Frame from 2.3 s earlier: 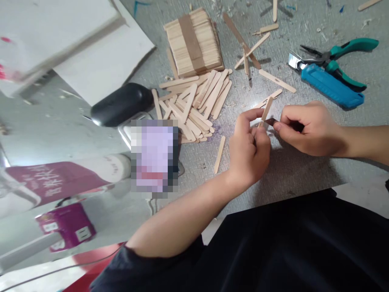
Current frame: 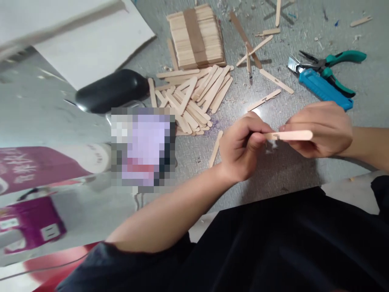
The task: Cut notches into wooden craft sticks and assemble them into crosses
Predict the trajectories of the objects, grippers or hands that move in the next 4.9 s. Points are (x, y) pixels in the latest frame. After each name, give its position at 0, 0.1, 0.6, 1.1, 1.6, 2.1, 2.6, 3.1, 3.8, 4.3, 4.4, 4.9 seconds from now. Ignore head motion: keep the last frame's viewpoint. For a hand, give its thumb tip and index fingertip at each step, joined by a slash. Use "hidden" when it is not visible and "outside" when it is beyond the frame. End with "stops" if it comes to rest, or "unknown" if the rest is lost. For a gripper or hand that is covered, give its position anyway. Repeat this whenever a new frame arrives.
notched wooden craft stick: (284, 135) (285, 139) (286, 130) (289, 132) (282, 128) (281, 114) (279, 114) (280, 113) (279, 114) (281, 119) (281, 117) (290, 120)
left hand: (266, 137)/(271, 137) (267, 138)/(271, 141) (272, 132)/(273, 141) (272, 134)/(274, 144) (264, 131)/(271, 143) (267, 129)/(270, 136) (278, 129)/(275, 136) (282, 130)/(277, 135) (282, 131)/(272, 135) (285, 134)/(274, 139) (285, 134)/(275, 138) (277, 129)/(271, 137)
right hand: (279, 143)/(277, 139) (282, 143)/(275, 137) (283, 135)/(281, 136) (287, 129)/(284, 136) (288, 128)/(283, 131) (286, 128)/(283, 125) (288, 128)/(284, 123) (286, 124)/(281, 123) (284, 124)/(281, 126) (286, 130)/(281, 128) (287, 129)/(283, 126) (290, 124)/(289, 124)

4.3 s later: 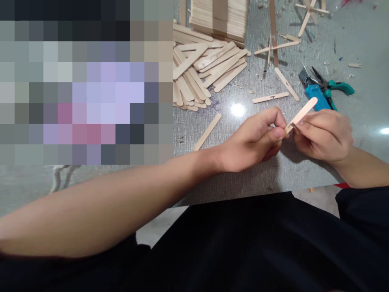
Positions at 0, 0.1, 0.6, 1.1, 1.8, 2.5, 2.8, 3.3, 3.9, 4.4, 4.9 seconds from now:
notched wooden craft stick: (297, 119) (297, 118) (303, 123) (300, 127) (300, 136) (298, 137) (298, 139) (298, 140) (303, 137) (302, 122) (302, 127)
left hand: (304, 132)/(279, 137) (304, 132)/(280, 136) (293, 127)/(276, 135) (289, 125)/(273, 135) (288, 132)/(277, 139) (287, 130)/(274, 137) (287, 131)/(274, 139) (287, 135)/(274, 142) (291, 138)/(275, 143) (287, 135)/(276, 139) (285, 136)/(278, 142)
right hand: (289, 132)/(288, 129) (291, 131)/(291, 127) (295, 128)/(295, 127) (292, 130)/(295, 127) (294, 140)/(295, 133) (289, 143)/(292, 135) (289, 143)/(287, 136) (288, 142)/(288, 140) (291, 136)/(293, 137) (291, 133)/(293, 130) (286, 130)/(292, 128)

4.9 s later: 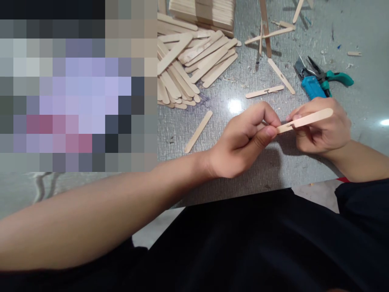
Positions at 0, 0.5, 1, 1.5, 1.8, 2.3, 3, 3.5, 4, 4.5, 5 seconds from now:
notched wooden craft stick: (298, 123) (295, 124) (297, 126) (297, 138) (294, 126) (295, 129) (296, 133) (298, 130) (297, 128) (295, 131) (297, 131)
left hand: (279, 133)/(272, 140) (279, 133)/(271, 142) (281, 129)/(270, 138) (283, 131)/(273, 143) (281, 125)/(269, 137) (282, 128)/(270, 138) (280, 133)/(271, 141) (281, 135)/(273, 141) (279, 132)/(272, 140) (280, 138)/(270, 141) (284, 138)/(272, 143)
right hand: (282, 126)/(288, 124) (290, 127)/(283, 125) (291, 121)/(283, 125) (292, 133)/(287, 137) (298, 125)/(288, 120) (283, 136)/(287, 126) (280, 141)/(283, 131) (284, 137)/(287, 134) (286, 131)/(288, 128) (278, 137)/(284, 131) (286, 132)/(289, 137)

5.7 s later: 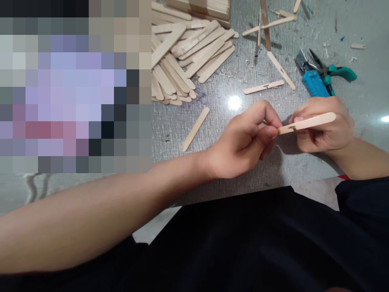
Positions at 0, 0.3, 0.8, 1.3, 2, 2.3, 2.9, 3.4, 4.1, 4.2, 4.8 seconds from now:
notched wooden craft stick: (300, 125) (299, 119) (296, 122) (293, 121) (287, 103) (288, 113) (289, 120) (290, 121) (293, 118) stops
left hand: (281, 133)/(276, 143) (284, 134)/(274, 142) (282, 131)/(272, 136) (279, 122)/(271, 133) (282, 117)/(265, 126) (277, 118)/(267, 130) (272, 121)/(268, 132) (272, 121)/(271, 134) (277, 121)/(272, 133) (280, 122)/(273, 133) (283, 134)/(275, 140)
right hand: (288, 131)/(287, 129) (289, 129)/(286, 130) (290, 125)/(285, 127) (293, 122)/(286, 119) (285, 115)/(286, 116) (282, 121)/(285, 121) (285, 120)/(285, 122) (285, 121)/(286, 123) (288, 121)/(282, 123) (287, 120)/(285, 122) (284, 125)/(287, 127)

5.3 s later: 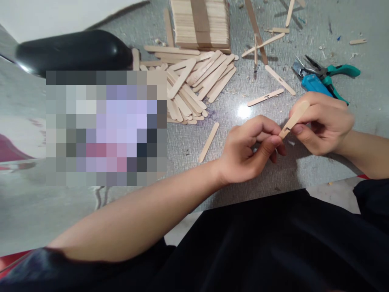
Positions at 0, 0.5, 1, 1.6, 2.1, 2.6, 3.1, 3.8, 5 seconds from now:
notched wooden craft stick: (291, 123) (291, 119) (290, 117) (285, 113) (284, 115) (286, 130) (279, 132) (276, 126) (280, 117)
craft knife with dark blade and red handle: (308, 126) (307, 122) (306, 122) (305, 119) (303, 117) (303, 127) (289, 139) (287, 131) (299, 101)
left hand: (286, 141)/(279, 146) (286, 138)/(279, 143) (285, 135)/(278, 142) (279, 129)/(274, 135) (273, 122)/(271, 129) (272, 125)/(271, 128) (274, 133)/(272, 131) (277, 128)/(264, 130) (269, 124)/(258, 126)
right hand: (289, 131)/(288, 132) (286, 128)/(287, 132) (288, 124)/(286, 130) (274, 129)/(286, 130) (278, 122)/(285, 130) (285, 127)/(281, 126) (280, 145)/(281, 135) (278, 123)/(286, 124) (286, 95)/(285, 96)

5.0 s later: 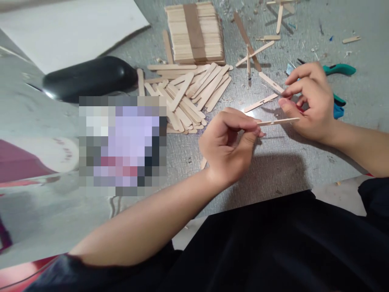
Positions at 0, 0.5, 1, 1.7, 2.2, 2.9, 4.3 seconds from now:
notched wooden craft stick: (274, 122) (265, 112) (267, 114) (271, 111) (274, 113) (272, 112) (265, 106)
craft knife with dark blade and red handle: (294, 104) (293, 118) (280, 102) (279, 108) (280, 107) (276, 111) (287, 91)
left hand: (263, 130)/(253, 132) (262, 114)/(257, 115) (276, 119)/(269, 119) (278, 122)/(270, 121) (278, 124)/(271, 126) (278, 122)/(270, 123) (269, 116)/(258, 122)
right hand: (280, 99)/(280, 99) (281, 125)/(284, 120) (272, 107)/(279, 118) (265, 115)/(285, 133) (266, 117)/(284, 133) (262, 123)/(284, 137) (295, 90)/(289, 107)

